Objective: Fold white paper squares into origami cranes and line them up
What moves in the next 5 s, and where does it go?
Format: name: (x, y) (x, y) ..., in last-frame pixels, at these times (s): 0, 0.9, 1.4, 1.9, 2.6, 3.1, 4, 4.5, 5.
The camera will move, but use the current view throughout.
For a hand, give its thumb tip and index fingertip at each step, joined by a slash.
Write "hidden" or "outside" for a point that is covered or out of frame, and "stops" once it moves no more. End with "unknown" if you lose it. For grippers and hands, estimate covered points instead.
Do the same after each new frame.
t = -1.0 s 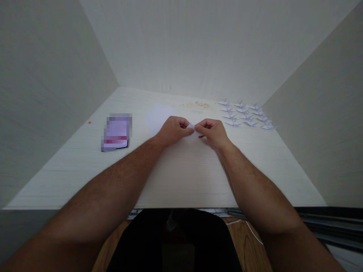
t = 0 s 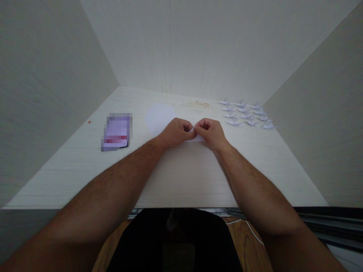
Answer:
partly folded white origami paper: (195, 133) (192, 127) (190, 129) (190, 126) (192, 129) (189, 126) (193, 125) stops
left hand: (197, 135)/(191, 137) (193, 131)/(186, 131) (192, 132)/(184, 131) (190, 128)/(182, 127) (193, 127)/(190, 128) (190, 119)/(189, 119) (197, 132)/(197, 123) stops

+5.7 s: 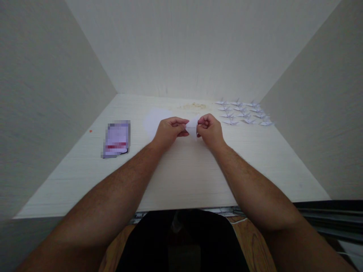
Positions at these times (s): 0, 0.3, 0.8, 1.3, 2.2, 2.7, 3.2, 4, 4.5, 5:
left hand: (189, 125)/(187, 123) (189, 125)/(187, 123) (190, 124)/(187, 125) (188, 124)/(185, 118) (188, 127)/(182, 120) (188, 127)/(183, 117) (188, 128)/(184, 119) (188, 127)/(185, 120) (188, 126)/(188, 123) (187, 128)/(187, 124)
right hand: (195, 127)/(199, 124) (190, 128)/(191, 129) (189, 131)/(186, 124) (186, 132)/(186, 131) (192, 124)/(193, 126) (191, 124)/(194, 126) (191, 125)/(195, 128) (189, 126)/(193, 126) (190, 126)/(191, 128) (190, 127)/(191, 130)

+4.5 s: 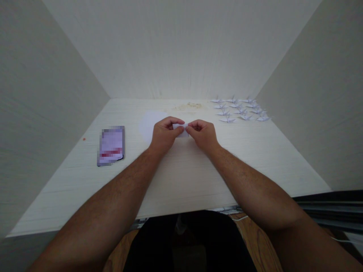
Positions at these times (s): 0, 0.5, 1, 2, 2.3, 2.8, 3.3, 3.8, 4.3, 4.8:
left hand: (184, 128)/(183, 124) (183, 129)/(183, 125) (184, 129)/(183, 126) (188, 130)/(183, 132) (190, 131)/(183, 134) (184, 125)/(180, 127) (182, 125)/(178, 126) (186, 126)/(181, 129) (186, 127)/(183, 131) (189, 128)/(185, 135)
right hand: (185, 128)/(187, 129) (186, 128)/(187, 131) (186, 129)/(188, 132) (188, 127)/(191, 130) (186, 128)/(188, 131) (189, 126)/(192, 130) (187, 128)/(191, 131) (189, 126)/(191, 129) (190, 124)/(193, 127) (191, 123)/(195, 125)

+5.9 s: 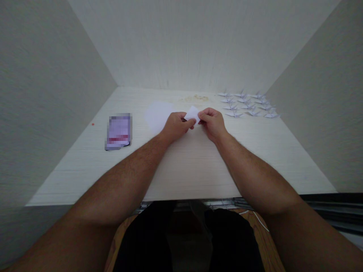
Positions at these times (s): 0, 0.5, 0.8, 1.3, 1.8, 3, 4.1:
left hand: (195, 121)/(192, 127) (198, 124)/(194, 131) (198, 128)/(194, 133) (194, 122)/(194, 131) (192, 119)/(194, 129) (193, 112)/(193, 113) (194, 114)/(193, 108)
right hand: (197, 114)/(201, 117) (200, 115)/(204, 118) (200, 117)/(204, 120) (196, 116)/(200, 119) (196, 117)/(200, 119) (201, 110)/(202, 114) (200, 113)/(197, 106)

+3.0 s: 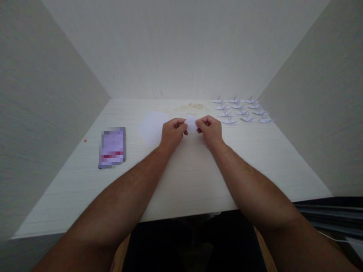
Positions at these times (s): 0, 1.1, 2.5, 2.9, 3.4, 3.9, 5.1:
left hand: (188, 124)/(189, 124) (189, 125)/(188, 119) (188, 124)/(188, 119) (188, 127)/(189, 118) (190, 127)/(189, 120) (190, 129)/(191, 123) (193, 131)/(193, 125)
right hand: (195, 121)/(197, 125) (195, 124)/(192, 117) (193, 129)/(193, 120) (195, 130)/(194, 127) (195, 124)/(198, 125) (196, 124)/(199, 124) (196, 122)/(199, 122)

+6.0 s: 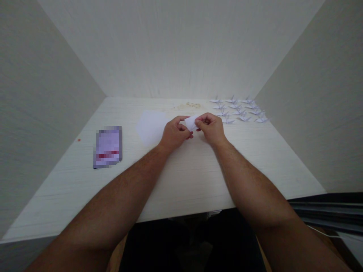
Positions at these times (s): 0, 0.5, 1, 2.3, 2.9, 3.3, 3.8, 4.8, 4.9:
left hand: (192, 133)/(191, 120) (192, 132)/(191, 120) (193, 132)/(191, 119) (195, 132)/(191, 124) (194, 128)/(193, 130) (194, 125)/(192, 126) (193, 128)/(192, 129) (188, 125)/(182, 126) (187, 124)/(181, 126)
right hand: (194, 121)/(197, 122) (195, 120)/(198, 121) (196, 119)/(198, 121) (197, 121)/(202, 118) (194, 121)/(199, 118) (188, 125)/(194, 126) (191, 124)/(195, 127) (186, 130)/(188, 130) (186, 131)/(187, 130)

